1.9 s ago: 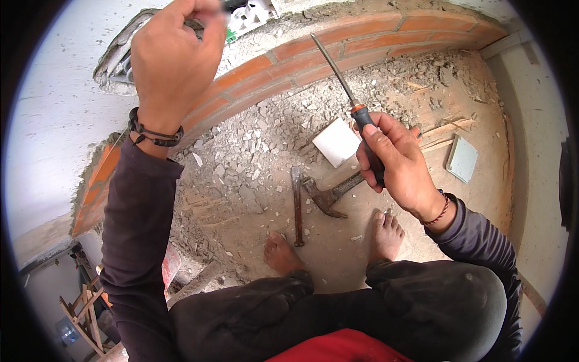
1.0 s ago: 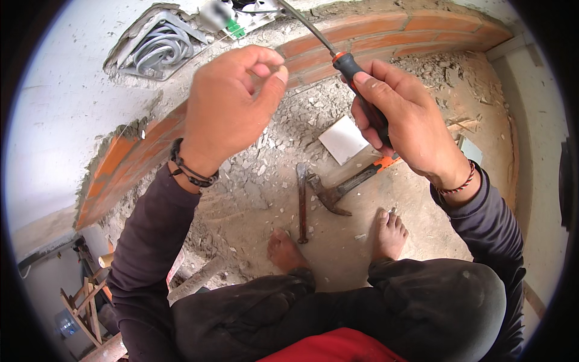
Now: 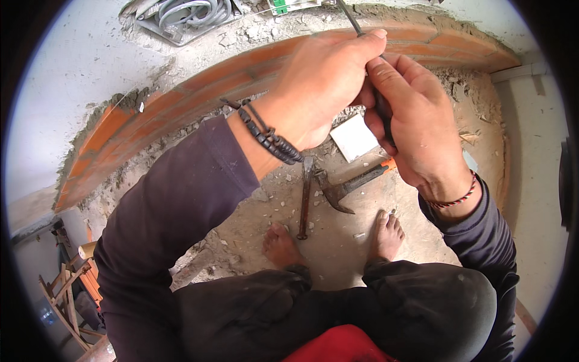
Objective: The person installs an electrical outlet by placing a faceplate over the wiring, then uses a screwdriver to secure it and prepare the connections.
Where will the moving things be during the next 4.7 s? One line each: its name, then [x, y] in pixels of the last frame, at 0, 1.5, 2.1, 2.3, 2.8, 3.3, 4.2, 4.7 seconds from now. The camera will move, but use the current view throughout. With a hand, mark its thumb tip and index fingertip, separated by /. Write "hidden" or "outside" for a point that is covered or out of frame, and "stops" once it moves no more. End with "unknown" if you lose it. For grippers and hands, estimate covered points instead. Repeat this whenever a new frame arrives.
red and black screwdriver: [369, 54] [373, 41] [365, 55] [369, 58] [360, 57] [362, 50] [367, 49] [362, 50]
left hand: [380, 33]/[389, 68] [374, 13]/[399, 30] [365, 26]/[381, 35] [369, 32]/[378, 39] [370, 34]/[375, 41] [368, 25]/[379, 38] [382, 27]/[393, 33] [388, 42]/[397, 50]
right hand: [379, 52]/[363, 79] [404, 48]/[385, 91] [361, 74]/[364, 82] [371, 83]/[360, 88] [372, 86]/[356, 74] [355, 94]/[369, 73] [410, 92]/[358, 74] [358, 101]/[373, 85]

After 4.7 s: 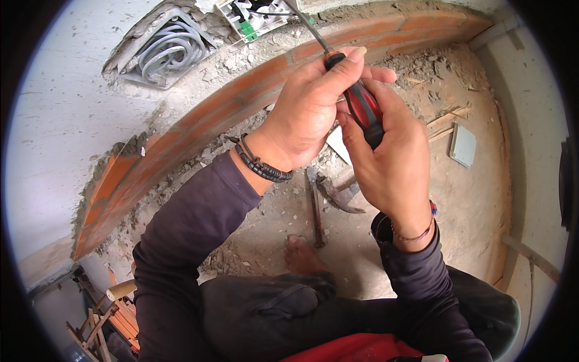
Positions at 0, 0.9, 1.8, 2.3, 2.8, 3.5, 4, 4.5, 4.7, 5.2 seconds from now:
red and black screwdriver: [334, 60] [339, 63] [339, 58] [339, 62] [346, 64] [338, 61] [336, 64] [348, 68] [354, 72] [407, 73]
left hand: [355, 47]/[368, 50] [341, 34]/[363, 74] [357, 46]/[373, 71] [356, 43]/[369, 63] [350, 42]/[364, 50] [351, 57]/[350, 49] [352, 62]/[345, 51] [298, 34]/[317, 40] [284, 27]/[306, 31] [308, 54]/[296, 48]
right hand: [340, 110]/[352, 90] [337, 109]/[350, 95] [353, 110]/[362, 96] [376, 106]/[364, 92] [390, 104]/[362, 95] [374, 115]/[378, 87] [355, 117]/[371, 93] [368, 117]/[379, 99] [376, 122]/[387, 103] [431, 126]/[420, 96]

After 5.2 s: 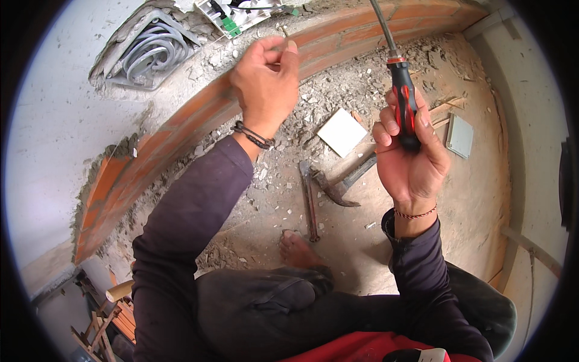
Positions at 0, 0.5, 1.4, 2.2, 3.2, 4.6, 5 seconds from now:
red and black screwdriver: [396, 62] [333, 85] [204, 149] [198, 179] [224, 165] [224, 182] [221, 196]
left hand: [294, 47]/[282, 42] [243, 28]/[227, 22] [173, 127]/[204, 131] [174, 162]/[198, 162] [210, 151]/[225, 153] [222, 169]/[243, 173] [217, 181]/[238, 182]
right hand: [423, 116]/[411, 85] [347, 126]/[338, 94] [259, 57]/[264, 50] [233, 27]/[240, 30] [218, 53]/[205, 49] [233, 9]/[248, 6] [226, 8]/[244, 11]

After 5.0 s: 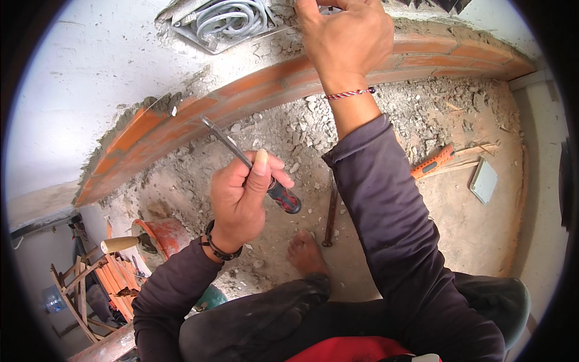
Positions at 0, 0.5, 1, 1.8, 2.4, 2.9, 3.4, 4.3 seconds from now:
red and black screwdriver: [261, 176] [261, 173] [261, 174] [263, 172] [266, 167] stops
left hand: [262, 159]/[279, 166] [266, 160]/[282, 166] [264, 160]/[282, 167] [264, 159]/[283, 166] [269, 153]/[287, 160] [275, 150]/[290, 159] [273, 147]/[289, 158] [271, 153]/[288, 163]
right hand: outside/[325, 6] outside outside outside outside outside outside outside

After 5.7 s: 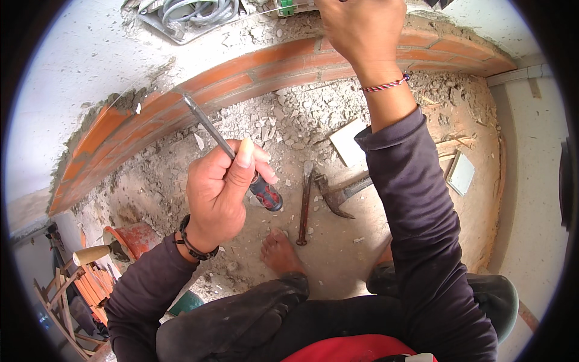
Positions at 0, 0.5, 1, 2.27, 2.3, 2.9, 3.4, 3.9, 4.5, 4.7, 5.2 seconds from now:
red and black screwdriver: [242, 167] [241, 168] [238, 170] [237, 173] [234, 172] [232, 172] [231, 171] stops
left hand: [247, 149]/[263, 158] [245, 152]/[263, 160] [244, 154]/[262, 163] [241, 153]/[260, 161] [240, 152]/[260, 160] [235, 154]/[255, 164] stops
right hand: outside outside outside [293, 24]/[301, 20] [293, 22]/[301, 17] [288, 5]/[296, 7] [294, 6]/[297, 2] [298, 9]/[308, 1] outside outside outside

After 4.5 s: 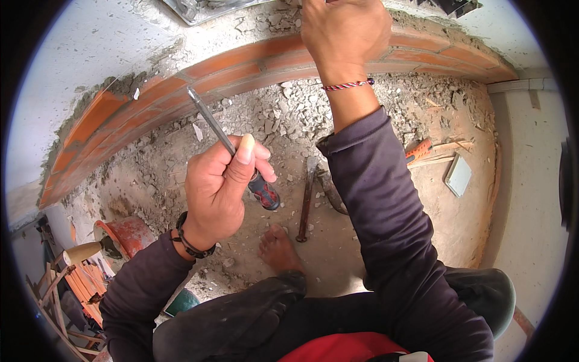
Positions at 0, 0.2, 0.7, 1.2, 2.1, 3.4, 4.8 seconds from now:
red and black screwdriver: [242, 163] [241, 164] [242, 166] [243, 162] [313, 132] [323, 145] [323, 145]
left hand: [249, 146]/[265, 155] [248, 147]/[263, 156] [245, 148]/[262, 158] [251, 148]/[265, 157] [273, 35]/[274, 27] outside outside
right hand: outside outside outside outside [305, 139]/[306, 131] outside/[315, 3] outside/[314, 4]

